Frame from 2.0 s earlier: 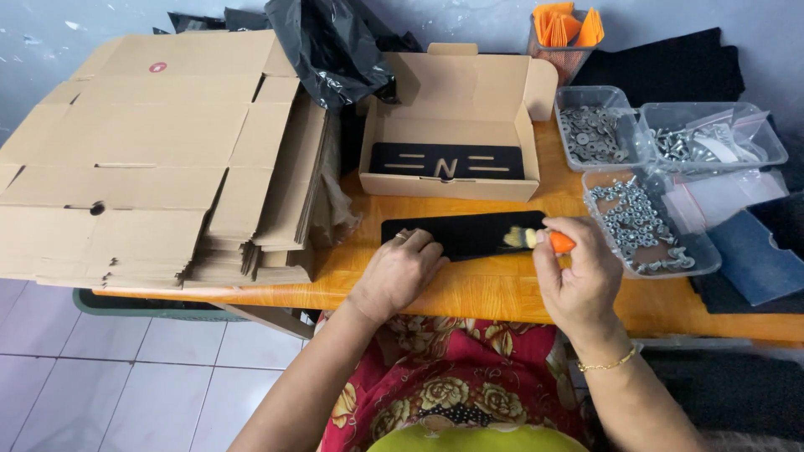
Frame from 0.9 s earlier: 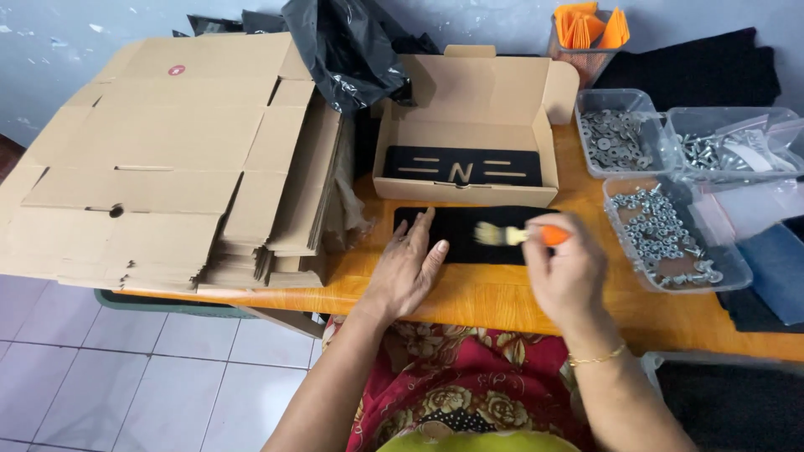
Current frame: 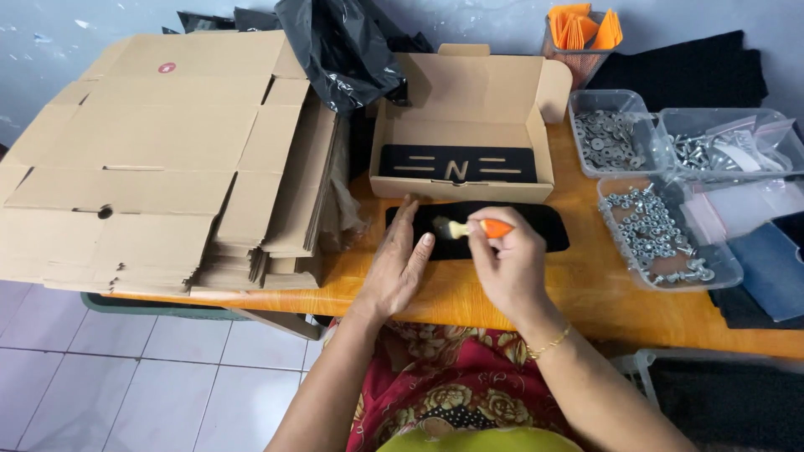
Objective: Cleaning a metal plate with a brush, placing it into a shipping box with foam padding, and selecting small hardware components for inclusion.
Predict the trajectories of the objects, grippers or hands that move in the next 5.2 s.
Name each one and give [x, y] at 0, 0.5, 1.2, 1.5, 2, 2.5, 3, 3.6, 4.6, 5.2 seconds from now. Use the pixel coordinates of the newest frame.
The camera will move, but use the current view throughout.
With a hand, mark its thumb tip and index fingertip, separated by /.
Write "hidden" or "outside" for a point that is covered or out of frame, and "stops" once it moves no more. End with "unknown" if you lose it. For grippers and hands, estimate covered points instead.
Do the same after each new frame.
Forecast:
paintbrush with cream and orange handle: [470, 229] [562, 223] [499, 231] [479, 236] [450, 273] [470, 263] [466, 240] [500, 235] [450, 274] [495, 258]
left hand: [432, 233]/[418, 201] [444, 242]/[425, 213] [445, 244]/[427, 216] [444, 244]/[426, 216] [436, 244]/[423, 214] [443, 252]/[430, 231] [443, 260]/[435, 241] [442, 266]/[435, 247] [426, 241]/[418, 216] [435, 249]/[421, 221]
right hand: [474, 227]/[471, 221] [564, 214]/[565, 213] [502, 241]/[498, 237] [492, 244]/[488, 238] [453, 283]/[449, 271] [484, 271]/[474, 266] [478, 252]/[472, 245] [508, 250]/[503, 236] [460, 288]/[452, 275] [501, 273]/[498, 263]

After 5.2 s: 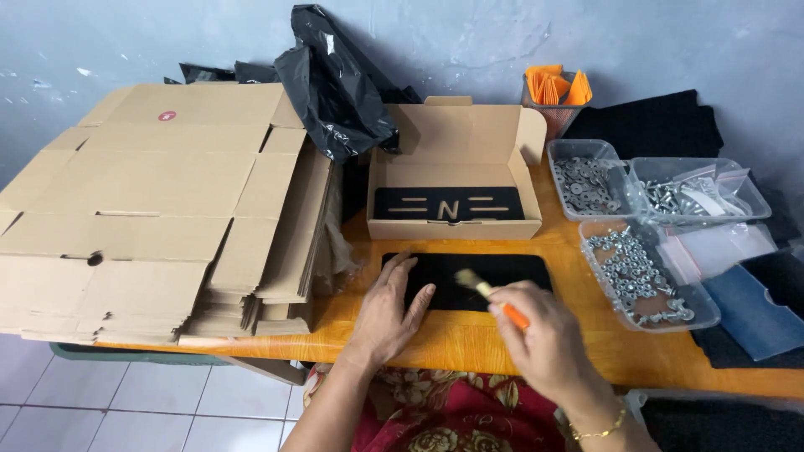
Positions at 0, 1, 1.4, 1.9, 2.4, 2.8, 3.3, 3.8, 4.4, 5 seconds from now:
paintbrush with cream and orange handle: [491, 296] [551, 275] [552, 267] [561, 267] [564, 269] stops
black rectangular foam pad: [466, 281] [473, 287] [466, 276] [454, 279] [456, 288] [508, 142] [452, 154] [453, 169] [453, 181] [441, 172]
left hand: [432, 287]/[416, 259] [441, 314]/[434, 283] [427, 288]/[395, 263] [402, 284]/[385, 261] [407, 301]/[398, 278] [416, 184]/[395, 172] [386, 178]/[383, 159] [394, 207]/[394, 188] [404, 207]/[403, 204] [439, 206]/[419, 182]
right hand: [497, 310]/[494, 301] [551, 291]/[549, 278] [547, 291]/[536, 279] [547, 305]/[553, 291] [526, 291]/[547, 231] [576, 185]/[582, 184] [511, 178]/[524, 146] [515, 197]/[524, 181] [522, 213]/[523, 208] [478, 208]/[476, 190]

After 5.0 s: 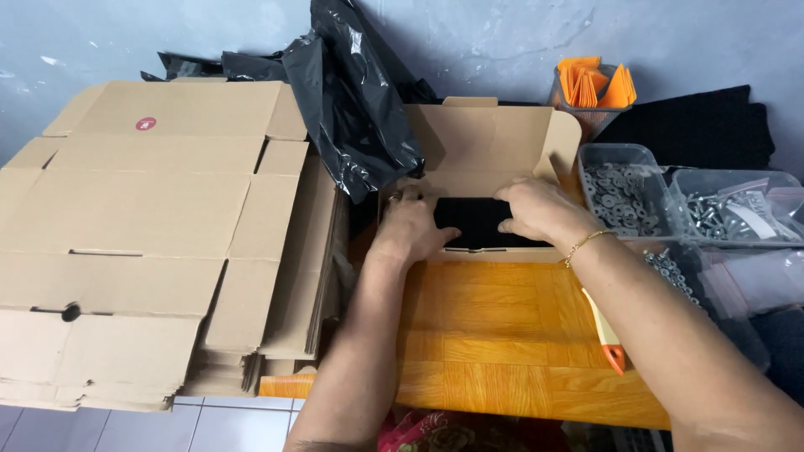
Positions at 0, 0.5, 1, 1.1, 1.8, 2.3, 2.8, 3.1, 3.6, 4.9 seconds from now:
small silver bolt: hidden hidden hidden hidden hidden hidden [690, 172] [517, 238] [507, 222] [493, 208]
left hand: [458, 231]/[434, 198] [451, 228]/[428, 206] [449, 226]/[426, 203] [450, 227]/[428, 204] [460, 220]/[439, 191] [459, 225]/[437, 191] [460, 193]/[454, 197] [505, 221]/[508, 228] [500, 226]/[504, 230] [487, 214]/[490, 213]
right hand: [498, 225]/[495, 202] [499, 224]/[496, 201] [496, 228]/[493, 204] [497, 227]/[493, 206] [730, 172]/[738, 168] [706, 212]/[706, 214] [696, 180]/[686, 166] [528, 237]/[515, 220] [584, 201]/[581, 188] [537, 201]/[527, 203]

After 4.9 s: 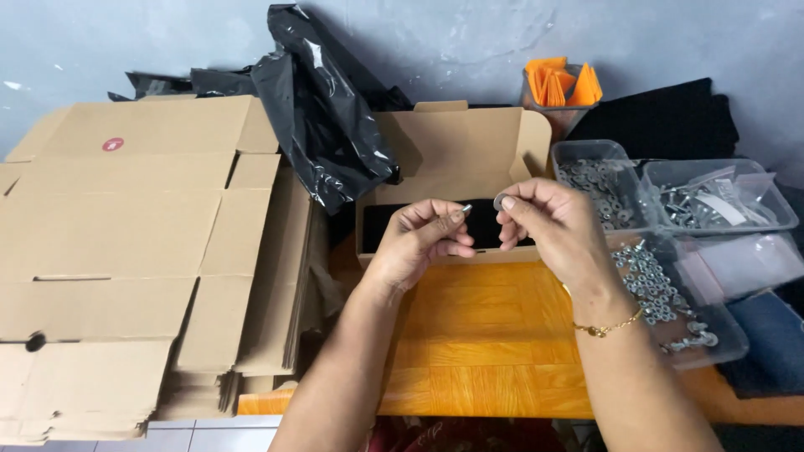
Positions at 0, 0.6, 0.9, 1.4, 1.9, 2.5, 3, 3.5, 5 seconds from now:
small silver bolt: [466, 210] [461, 202] [465, 205] [464, 205] [464, 206] [467, 208] [482, 218] [490, 221] [477, 224]
flat metal washer: [500, 201] hidden hidden hidden [600, 191] hidden hidden [498, 215] [479, 225]
left hand: [461, 215]/[464, 214] [457, 212]/[460, 210] [460, 214]/[463, 214] [460, 209]/[461, 212] [461, 210]/[462, 212] [464, 213]/[466, 214] [473, 222]/[476, 221] [487, 230]/[487, 226] [471, 219]/[484, 230]
right hand: [507, 200]/[498, 202] [576, 185]/[574, 182] [613, 188]/[612, 185] [589, 204]/[594, 193] [592, 197]/[596, 186] [597, 188]/[599, 185] [584, 181]/[585, 175] [505, 208]/[502, 202] [478, 230]/[478, 214]

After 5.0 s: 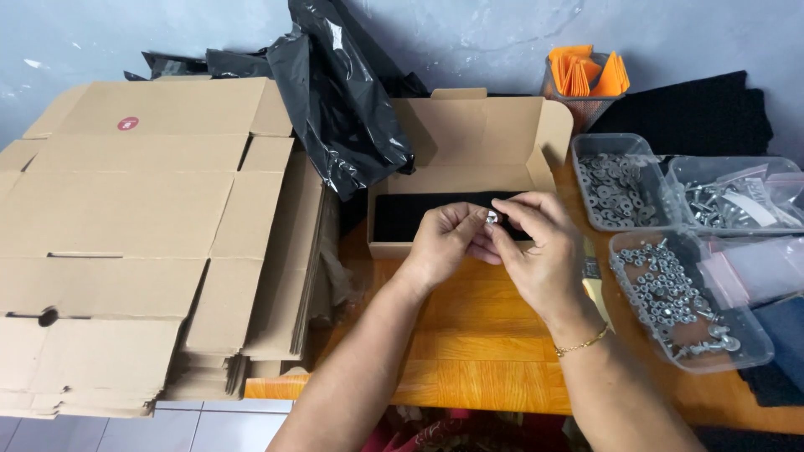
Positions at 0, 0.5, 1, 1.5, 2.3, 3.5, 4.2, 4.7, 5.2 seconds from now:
small silver bolt: [490, 217] [493, 225] [479, 211] [482, 211] [480, 213] stops
flat metal washer: [492, 217] [494, 225] [481, 209] [483, 210] [481, 212] [475, 209] hidden hidden hidden
left hand: [485, 212]/[497, 224] [488, 216]/[500, 230] [473, 204]/[486, 216] [476, 201]/[487, 214] [477, 205]/[488, 214] [469, 202]/[479, 214] [465, 202]/[474, 218] [473, 205]/[481, 222] [473, 207]/[483, 217]
right hand: [492, 223]/[493, 206] [495, 228]/[496, 220] [555, 231]/[555, 218] [638, 277]/[628, 263] [649, 274]/[650, 274] [484, 220]/[482, 213] [482, 215]/[475, 213] [478, 220]/[485, 216] [475, 217]/[494, 227]

